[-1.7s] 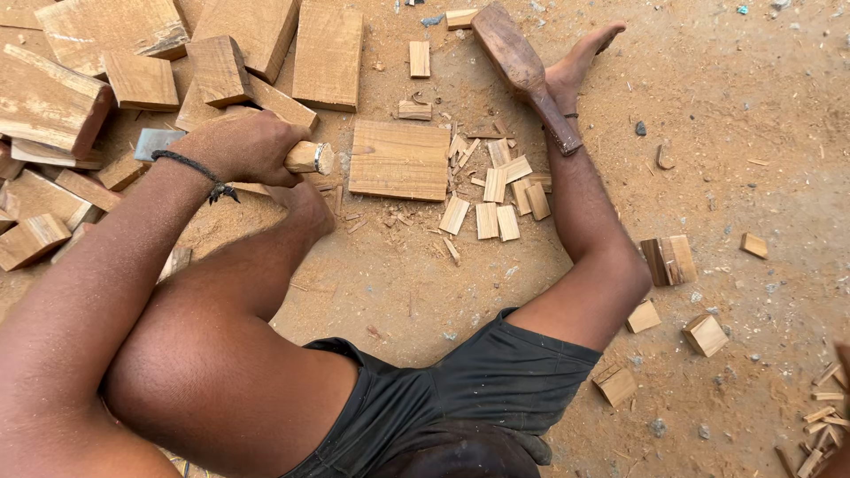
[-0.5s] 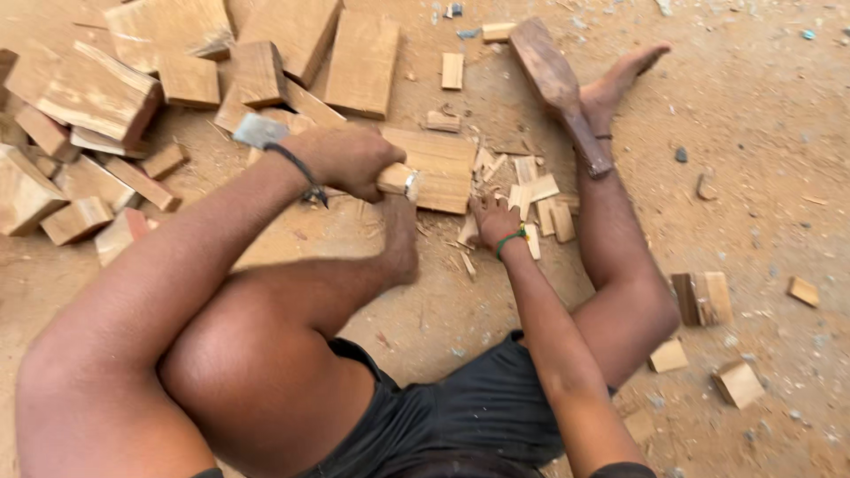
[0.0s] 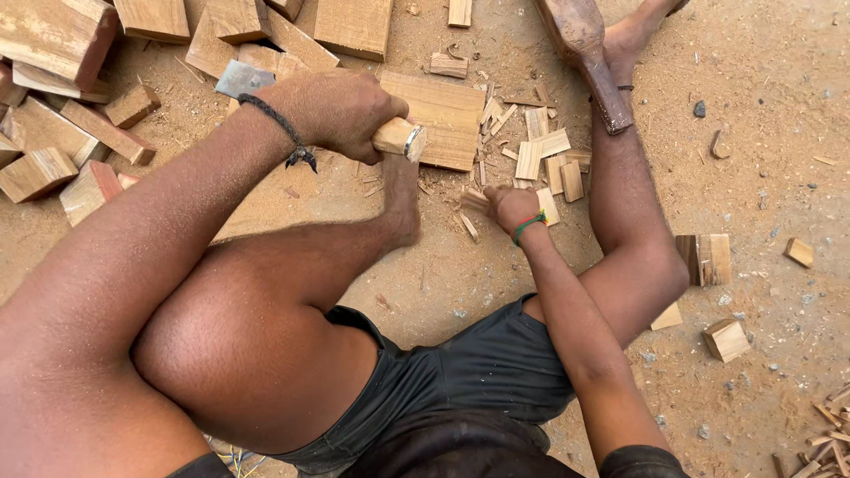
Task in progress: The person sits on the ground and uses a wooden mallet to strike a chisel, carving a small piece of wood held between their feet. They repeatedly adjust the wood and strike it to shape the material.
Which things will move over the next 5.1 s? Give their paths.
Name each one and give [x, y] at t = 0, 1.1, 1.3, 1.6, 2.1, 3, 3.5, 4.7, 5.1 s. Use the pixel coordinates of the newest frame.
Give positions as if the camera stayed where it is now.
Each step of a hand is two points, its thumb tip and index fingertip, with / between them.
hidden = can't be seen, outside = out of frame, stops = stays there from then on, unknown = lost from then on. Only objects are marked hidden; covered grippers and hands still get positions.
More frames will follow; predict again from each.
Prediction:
wooden-handled chisel: [323, 112] [307, 142] [308, 141] [301, 139] [373, 84] [473, 112] [503, 142] [442, 152] [460, 141]
dark wooden mallet: [586, 42] [586, 42] [586, 42] [586, 42] [621, 51] [775, 210] [790, 283] [517, 178] [563, 185]
small flat wood piece: [475, 200] [455, 126] [455, 131] [461, 130] [476, 151] hidden hidden hidden hidden
left hand: [380, 161]/[396, 124] [351, 188]/[365, 162] [348, 189]/[362, 161] [348, 185]/[362, 158] [418, 124]/[418, 81] [516, 119]/[508, 75] [539, 165]/[540, 128] [491, 166]/[493, 135] [493, 158]/[492, 126]
right hand: [492, 202]/[494, 199] [450, 146]/[457, 142] [450, 149]/[446, 141] [451, 151]/[456, 127] [616, 138]/[656, 109] [640, 251]/[661, 239] [681, 264]/[704, 258] [569, 232]/[604, 212] [571, 249]/[604, 218]

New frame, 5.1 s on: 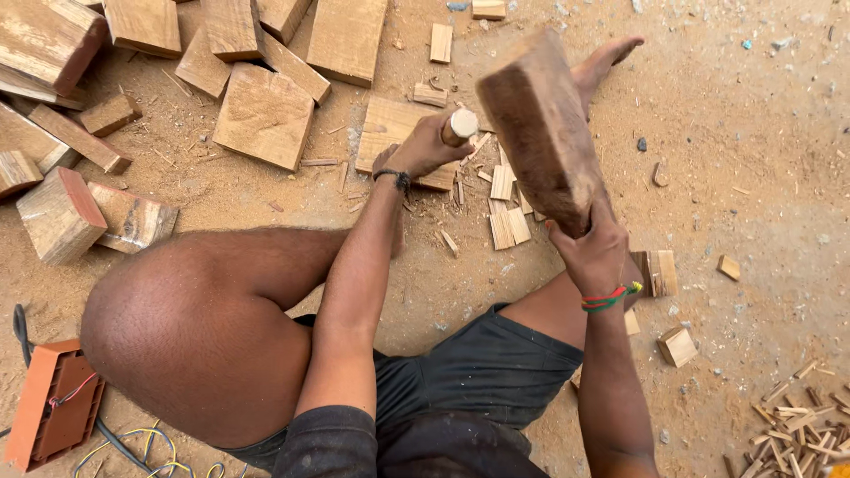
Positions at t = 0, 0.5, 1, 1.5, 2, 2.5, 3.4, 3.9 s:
wooden-handled chisel: [445, 137] [451, 118] [476, 134] [454, 121] [454, 122] [455, 122] [459, 122] [448, 114]
dark wooden mallet: [551, 153] [609, 176] [611, 178] [699, 116] [560, 117] [502, 156] [622, 156] [664, 110]
left hand: [475, 152]/[473, 125] [491, 121]/[480, 90] [503, 144]/[504, 113] [488, 132]/[478, 92] [482, 136]/[477, 112] [462, 159]/[449, 134] [489, 129]/[482, 100] [481, 129]/[475, 101]
right hand: [551, 222]/[578, 194] [562, 242]/[586, 229] [559, 244]/[582, 233] [599, 189]/[622, 194] [556, 193]/[586, 177] [536, 220]/[567, 203] [562, 223]/[576, 223] [582, 207]/[607, 201]

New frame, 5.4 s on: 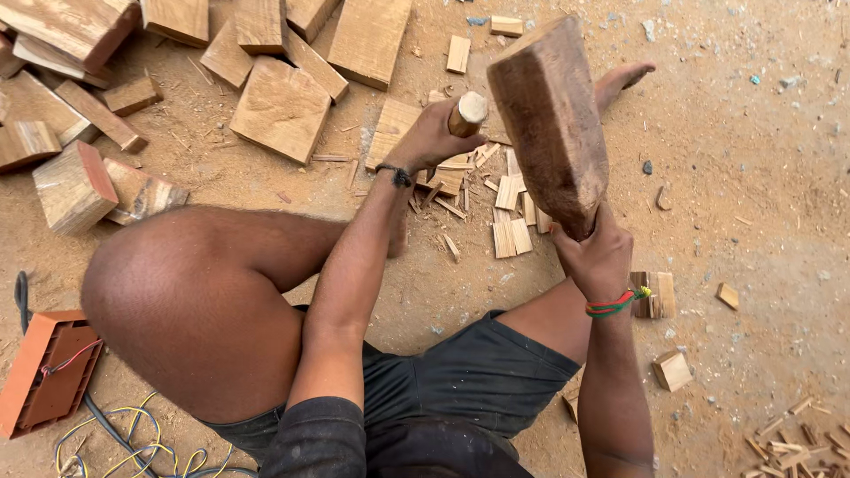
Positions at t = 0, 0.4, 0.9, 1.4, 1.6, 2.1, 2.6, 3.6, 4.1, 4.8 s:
wooden-handled chisel: [456, 127] [465, 133] [471, 136] [465, 133] [467, 131] [478, 142] [468, 136] [434, 138] [518, 139] outside
dark wooden mallet: [558, 146] [608, 152] [624, 145] [698, 135] [545, 145] [571, 143] [537, 135] [519, 160] [537, 195] [519, 175]
left hand: [485, 143]/[478, 114] [495, 151]/[493, 120] [497, 154]/[498, 120] [492, 151]/[491, 117] [489, 150]/[486, 124] [498, 160]/[500, 132] [488, 158]/[485, 141] [464, 147]/[457, 119] [556, 154]/[551, 123] [422, 51]/[426, 18]
right hand: [554, 224]/[583, 195] [567, 230]/[591, 212] [568, 229]/[591, 215] [589, 219]/[605, 219] [556, 221]/[591, 210] [560, 227]/[594, 204] [548, 218]/[588, 200] [511, 229]/[530, 210] [517, 232]/[524, 240] [494, 197]/[509, 186]

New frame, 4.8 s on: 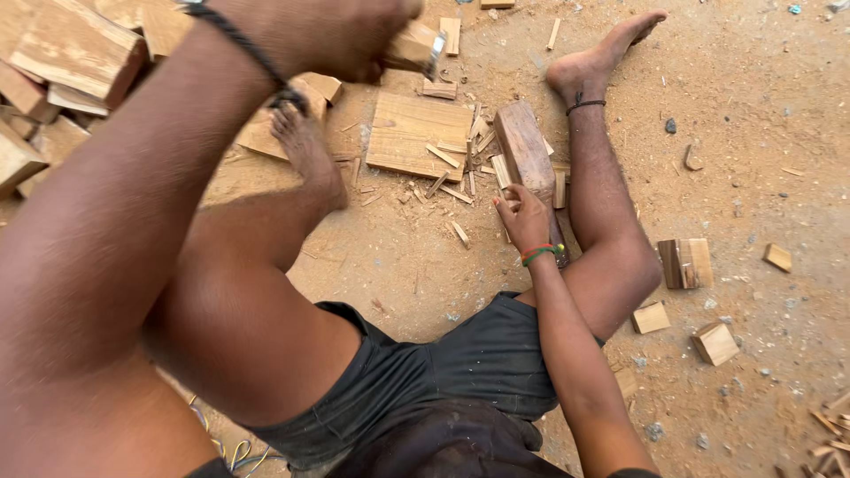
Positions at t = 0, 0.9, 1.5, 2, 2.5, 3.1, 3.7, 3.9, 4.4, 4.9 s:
wooden-handled chisel: [319, 24] [274, 113] [257, 118] [250, 99] [260, 63] [266, 71] [249, 82] [255, 95] [259, 85] [295, 57]
bunch of split wood sticks: [446, 154] [391, 128] [380, 175] [410, 141] [509, 182] [484, 194] [682, 260] [759, 331] hidden hidden
left hand: [382, 74]/[381, 40] [320, 144]/[324, 121] [298, 147]/[313, 119] [297, 138]/[303, 115] [299, 112]/[299, 70] [304, 117]/[295, 85] [289, 128]/[287, 85] [293, 136]/[288, 97] [296, 129]/[290, 86] [335, 104]/[327, 67]
right hand: [495, 201]/[511, 188] [429, 163]/[440, 150] [432, 211]/[428, 195] [465, 190]/[467, 186] [512, 229]/[511, 228] [493, 237]/[499, 243] [646, 288]/[647, 289] [735, 348]/[734, 354] [743, 348]/[756, 350] [567, 176]/[588, 166]

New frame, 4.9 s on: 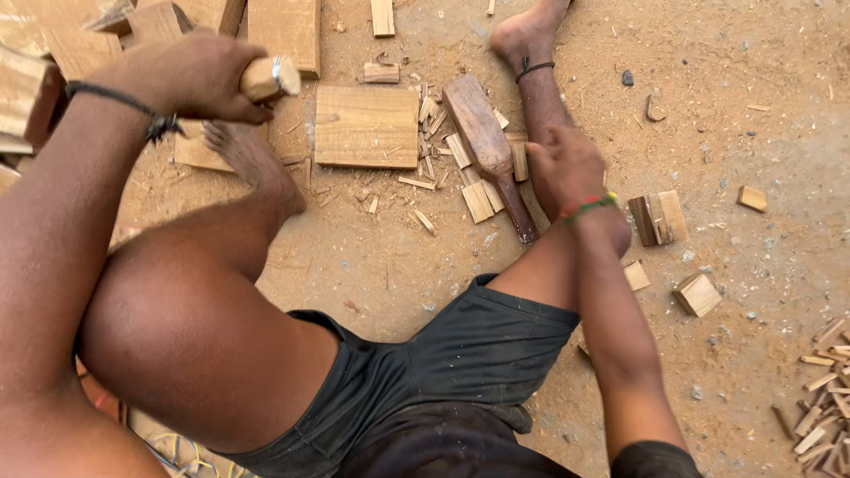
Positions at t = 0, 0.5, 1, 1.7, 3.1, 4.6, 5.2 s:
wooden-handled chisel: [212, 82] [238, 129] [228, 113] [203, 121] [233, 146] [213, 125] [225, 127]
dark wooden mallet: [486, 146] [490, 147] [446, 221] [447, 231] stops
small flat wood piece: [458, 150] [458, 150] [458, 150] [458, 150] [458, 150] [453, 157] [416, 140]
left hand: [268, 125]/[253, 84] [299, 156]/[290, 118] [282, 149]/[275, 104] [273, 147]/[264, 114] [299, 167]/[295, 129] [267, 162]/[264, 116] [274, 163]/[262, 125]
right hand: [537, 145]/[558, 130] [477, 169]/[506, 131] [449, 246]/[451, 200] [393, 167]/[386, 156] [474, 147]/[487, 114] [466, 158]/[466, 151] [435, 140]/[428, 133]

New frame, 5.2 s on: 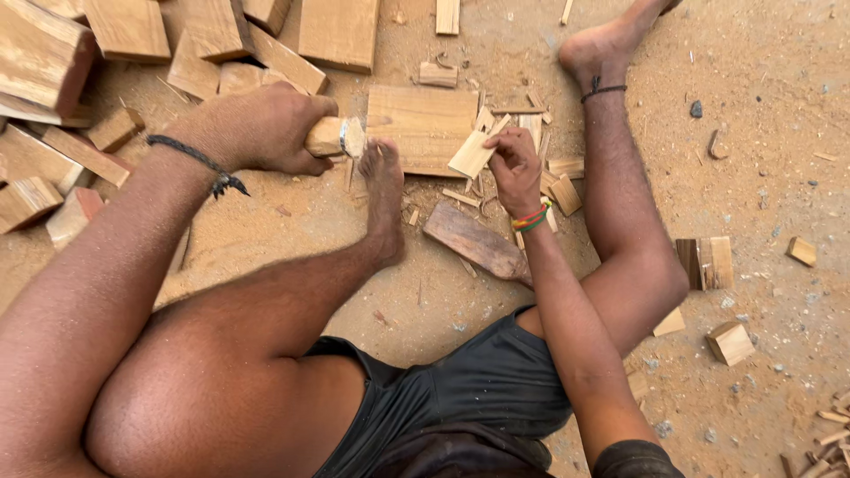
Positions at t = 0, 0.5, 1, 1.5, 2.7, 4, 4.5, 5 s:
wooden-handled chisel: [279, 134] [280, 144] [282, 144] [276, 153] [271, 169] [256, 158] [241, 120] [478, 98]
small flat wood piece: [471, 154] [457, 154] [469, 158] [453, 142] [462, 155] [442, 156] [444, 184] [444, 184]
left hand: [325, 176]/[316, 133] [337, 179]/[331, 137] [334, 181]/[330, 137] [334, 187]/[329, 143] [324, 198]/[316, 161] [310, 191]/[301, 151] [310, 156]/[303, 102] [527, 110]/[516, 41]
right hand: [492, 157]/[486, 149] [470, 167]/[478, 159] [459, 153]/[468, 149] [483, 148]/[489, 147] [460, 161]/[471, 152] [449, 166]/[456, 156] [720, 217]/[718, 221] [579, 338]/[566, 321]

